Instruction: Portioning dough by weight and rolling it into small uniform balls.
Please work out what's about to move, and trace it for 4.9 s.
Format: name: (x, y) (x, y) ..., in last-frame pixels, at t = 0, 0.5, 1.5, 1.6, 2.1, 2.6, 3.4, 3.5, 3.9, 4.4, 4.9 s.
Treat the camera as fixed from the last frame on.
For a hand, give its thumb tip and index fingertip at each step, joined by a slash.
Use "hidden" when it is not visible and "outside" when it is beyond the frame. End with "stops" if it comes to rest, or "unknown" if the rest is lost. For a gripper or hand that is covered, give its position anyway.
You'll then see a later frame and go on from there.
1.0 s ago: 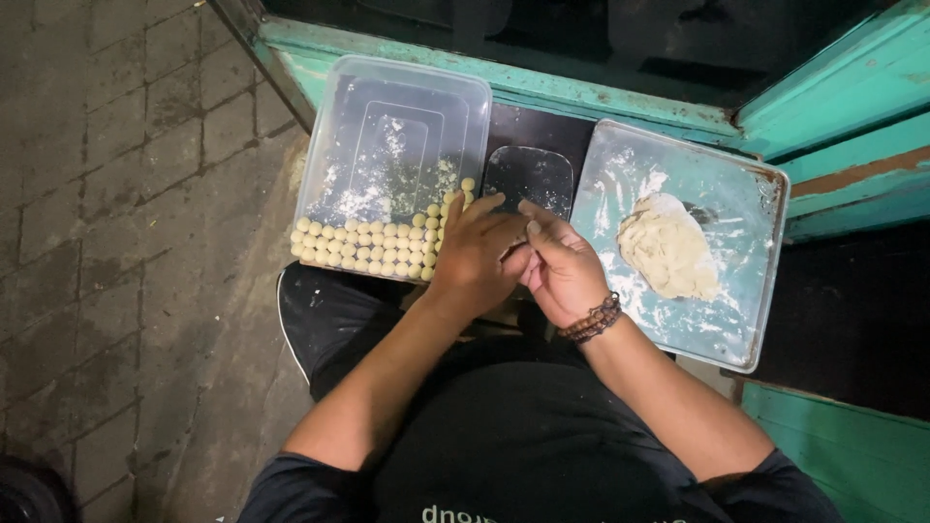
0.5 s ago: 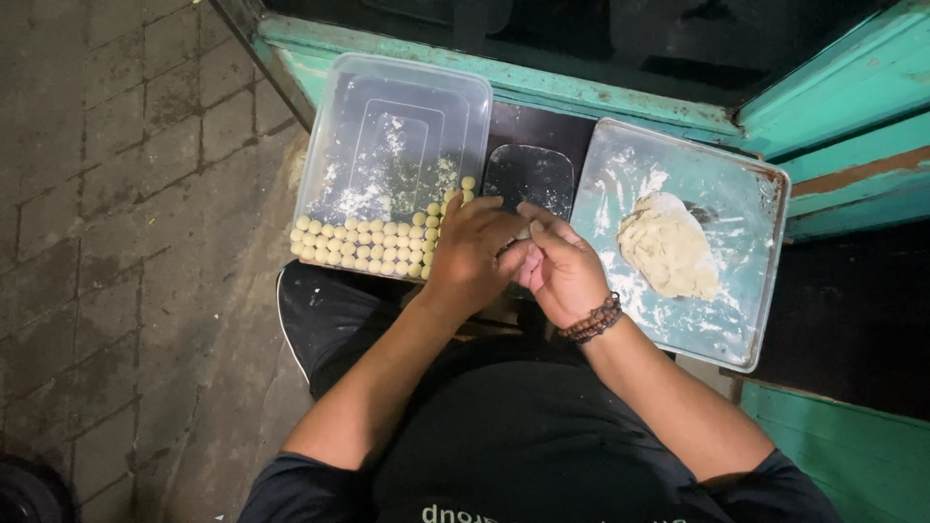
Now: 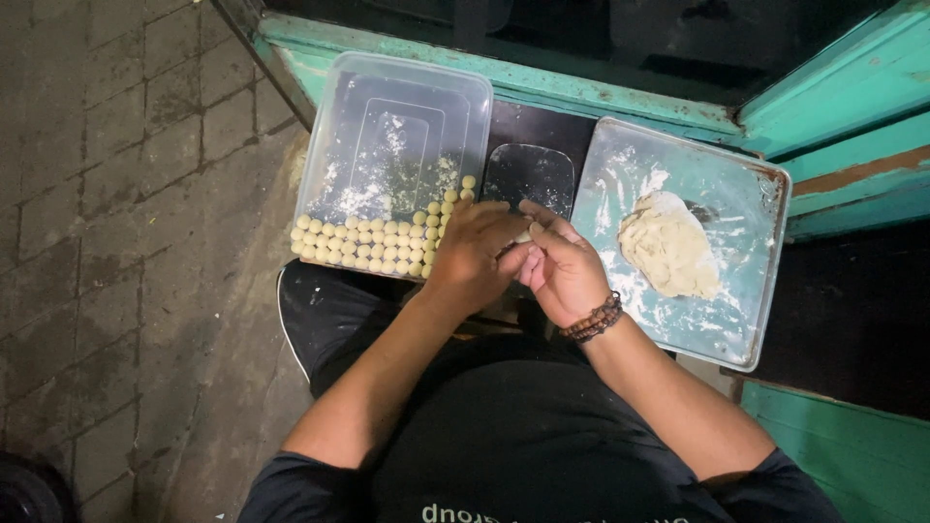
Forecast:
small pale dough ball: (522, 235) (508, 233) (335, 200) (316, 203) (340, 220) (332, 228) (339, 217) stops
small irregular dough piece: hidden hidden hidden hidden hidden hidden hidden hidden hidden (669, 280) (697, 281)
left hand: (534, 243)/(532, 225) (521, 242)/(518, 222) (346, 209)/(337, 196) (326, 209)/(318, 200) (341, 220)/(338, 221) (330, 227)/(339, 218) (494, 309)/(497, 302) (489, 309)/(495, 301) stops
right hand: (533, 230)/(524, 207) (534, 229)/(527, 210) (598, 231)/(598, 223) (610, 235)/(609, 227) (688, 266)/(689, 261) (707, 284)/(701, 281) (660, 277)/(671, 272) (664, 278)/(673, 272) (670, 292)/(674, 273) (669, 278)/(673, 279) (695, 270)/(701, 272)

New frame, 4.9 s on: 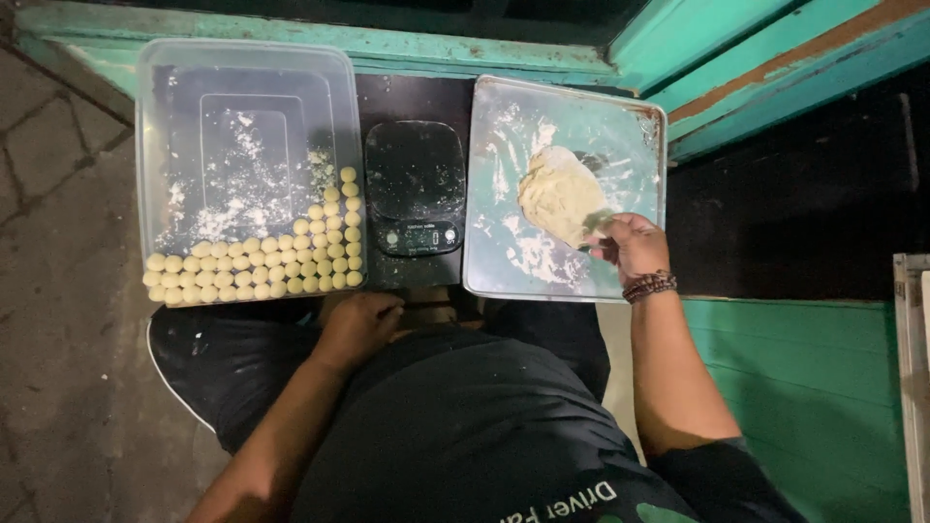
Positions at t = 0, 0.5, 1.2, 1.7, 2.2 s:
small irregular dough piece: (597, 234) (428, 193) (414, 196) stops
right hand: (593, 223)/(599, 224) (433, 193)/(427, 183) (431, 189)/(431, 187) (542, 221)/(549, 223) (571, 225)/(574, 223)

